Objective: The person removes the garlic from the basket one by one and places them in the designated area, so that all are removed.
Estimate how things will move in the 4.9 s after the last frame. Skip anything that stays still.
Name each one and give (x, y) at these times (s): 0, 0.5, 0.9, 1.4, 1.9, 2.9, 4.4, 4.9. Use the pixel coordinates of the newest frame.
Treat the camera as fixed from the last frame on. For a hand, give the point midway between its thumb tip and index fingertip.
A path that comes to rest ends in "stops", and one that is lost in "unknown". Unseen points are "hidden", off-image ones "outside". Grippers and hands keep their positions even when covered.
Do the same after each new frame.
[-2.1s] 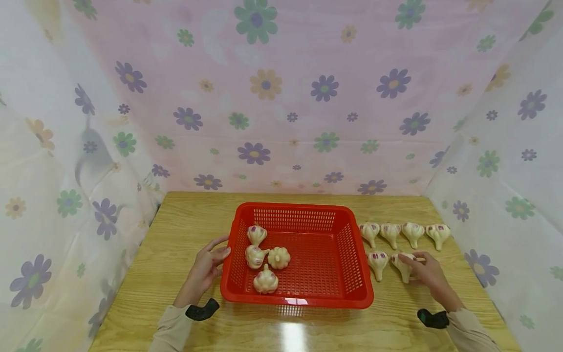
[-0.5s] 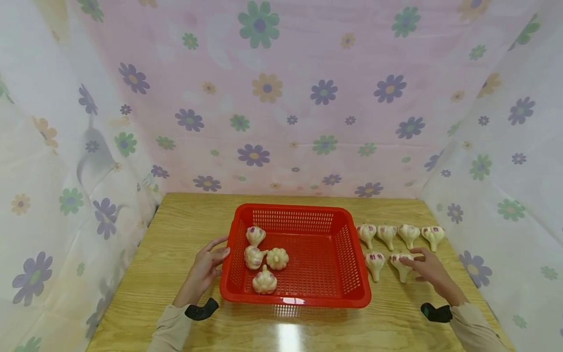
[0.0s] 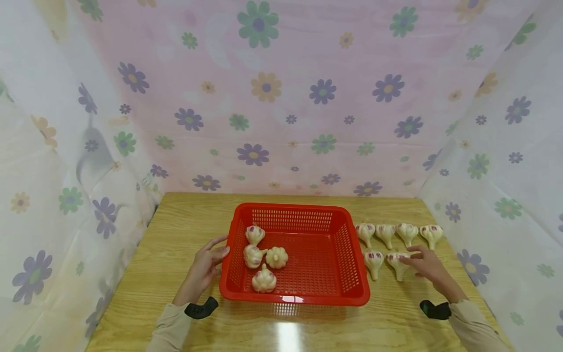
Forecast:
right hand: (411, 255) (405, 243) (378, 237) (350, 237) (329, 242) (291, 247) (279, 260) (282, 263)

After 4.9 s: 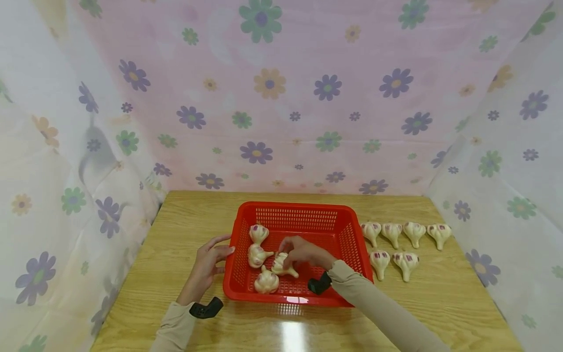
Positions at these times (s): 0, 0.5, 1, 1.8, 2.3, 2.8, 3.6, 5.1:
white garlic bulb with purple marks: (282, 264) (285, 261) (292, 257) (302, 254) (311, 249) (320, 247) (336, 243) (372, 239)
right hand: (286, 263) (289, 259) (295, 253) (305, 249) (315, 247) (325, 243) (342, 239) (379, 236)

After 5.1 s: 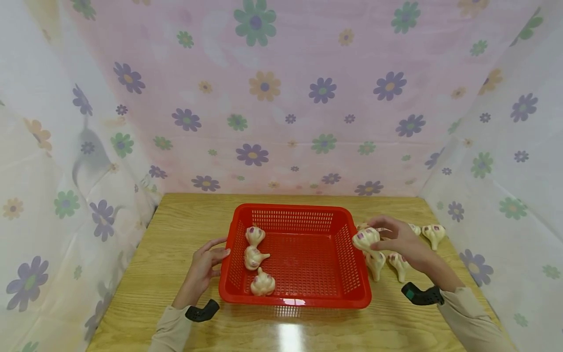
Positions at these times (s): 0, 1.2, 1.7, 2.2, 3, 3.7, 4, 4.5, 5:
white garlic bulb with purple marks: (367, 241) (391, 245) (404, 246) (415, 248) (424, 253) (427, 259) (426, 261) stops
right hand: (374, 237) (399, 242) (413, 243) (425, 246) (435, 250) (437, 256) (434, 260) stops

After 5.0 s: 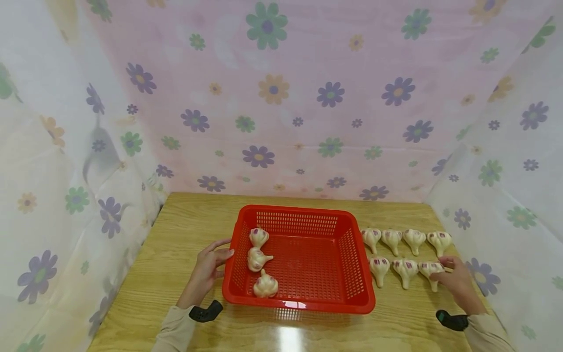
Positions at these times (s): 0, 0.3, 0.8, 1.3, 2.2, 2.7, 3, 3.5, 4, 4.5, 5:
right hand: (441, 269) (440, 268) (440, 268) (439, 266) (396, 247) (359, 249) (338, 252) (310, 259) (291, 267) (281, 273) (273, 281)

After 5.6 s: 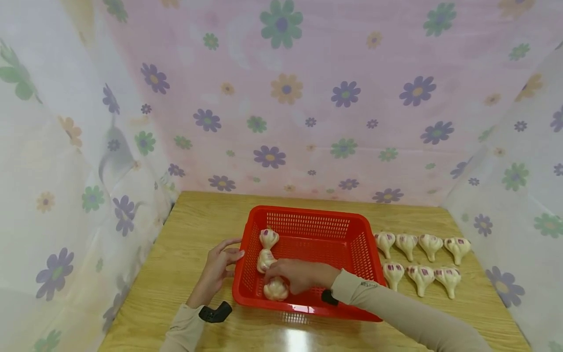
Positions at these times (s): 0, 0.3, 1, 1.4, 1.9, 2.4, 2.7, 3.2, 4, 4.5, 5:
white garlic bulb: (276, 289) (277, 289) (282, 286) (284, 285) (292, 280) (301, 275) (306, 272) (317, 268) (344, 259) (360, 253) (373, 248)
right hand: (284, 288) (285, 287) (287, 288) (286, 291) (290, 285) (299, 279) (304, 277) (317, 272) (347, 260) (363, 252) (377, 248)

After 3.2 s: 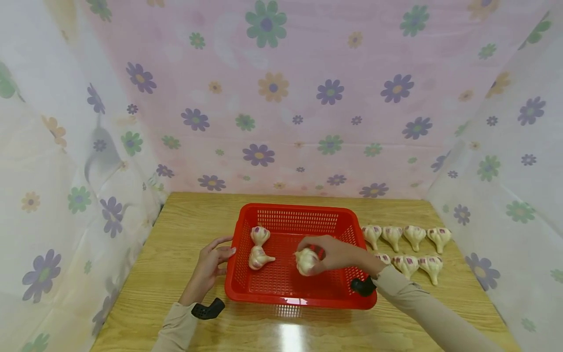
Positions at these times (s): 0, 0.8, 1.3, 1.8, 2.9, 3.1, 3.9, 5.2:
white garlic bulb: (307, 261) (333, 251) (347, 244) (360, 240) (399, 237) (405, 237) (432, 242) (457, 257)
right hand: (307, 265) (335, 251) (350, 244) (364, 239) (404, 233) (411, 233) (438, 236) (463, 249)

